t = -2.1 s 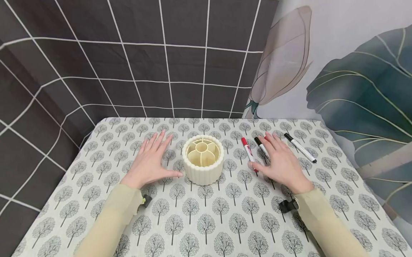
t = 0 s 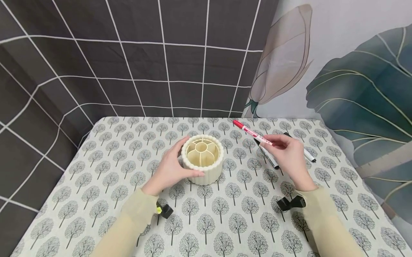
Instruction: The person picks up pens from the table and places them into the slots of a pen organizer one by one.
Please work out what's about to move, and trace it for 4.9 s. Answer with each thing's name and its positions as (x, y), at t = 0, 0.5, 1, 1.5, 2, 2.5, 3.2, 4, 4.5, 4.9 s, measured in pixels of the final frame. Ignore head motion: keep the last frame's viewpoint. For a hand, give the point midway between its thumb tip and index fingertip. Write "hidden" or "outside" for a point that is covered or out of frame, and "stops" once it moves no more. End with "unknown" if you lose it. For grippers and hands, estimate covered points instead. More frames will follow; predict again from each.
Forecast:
red-capped white marker: (254, 133) (247, 127) (232, 135) (218, 146) stops
red-capped white marker: (278, 151) (278, 151) (278, 151) (278, 151) (278, 151) (278, 151) (278, 151) (280, 150) (287, 136) (284, 124)
right hand: (266, 141) (266, 123) (243, 123) (221, 138) (227, 134) (273, 124) (289, 154) (292, 158) (303, 136) (304, 124)

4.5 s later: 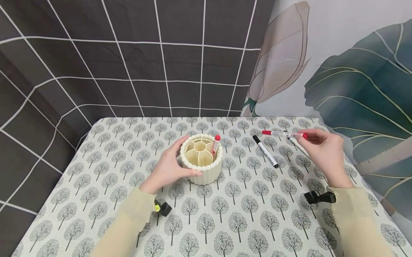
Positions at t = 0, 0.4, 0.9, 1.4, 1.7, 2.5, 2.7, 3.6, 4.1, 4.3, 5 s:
red-capped white marker: (285, 134) (281, 123) (260, 127) (234, 137) (223, 143) (215, 145) stops
black-capped white marker: (299, 146) (299, 146) (299, 146) (299, 146) (299, 146) (299, 146) (299, 146) (299, 146) (298, 144) (298, 144) (302, 129)
right hand: (302, 134) (302, 122) (284, 115) (249, 124) (230, 136) (243, 140) (256, 138) (307, 137) (310, 152) (311, 153) (321, 129)

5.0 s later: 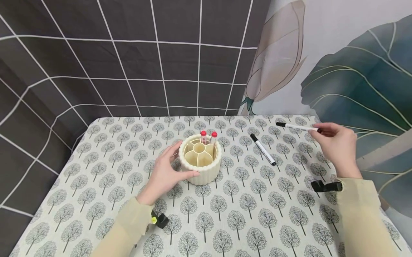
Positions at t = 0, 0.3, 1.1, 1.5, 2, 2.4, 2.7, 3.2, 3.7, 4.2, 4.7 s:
black-capped white marker: (299, 127) (294, 115) (245, 126) (221, 142) (211, 152) stops
black-capped white marker: (263, 149) (263, 149) (263, 149) (263, 149) (263, 149) (263, 149) (263, 149) (263, 149) (262, 150) (265, 146) (273, 127)
right hand: (317, 127) (315, 112) (264, 114) (230, 131) (213, 146) (235, 135) (259, 132) (273, 145) (272, 159) (278, 153) (289, 122)

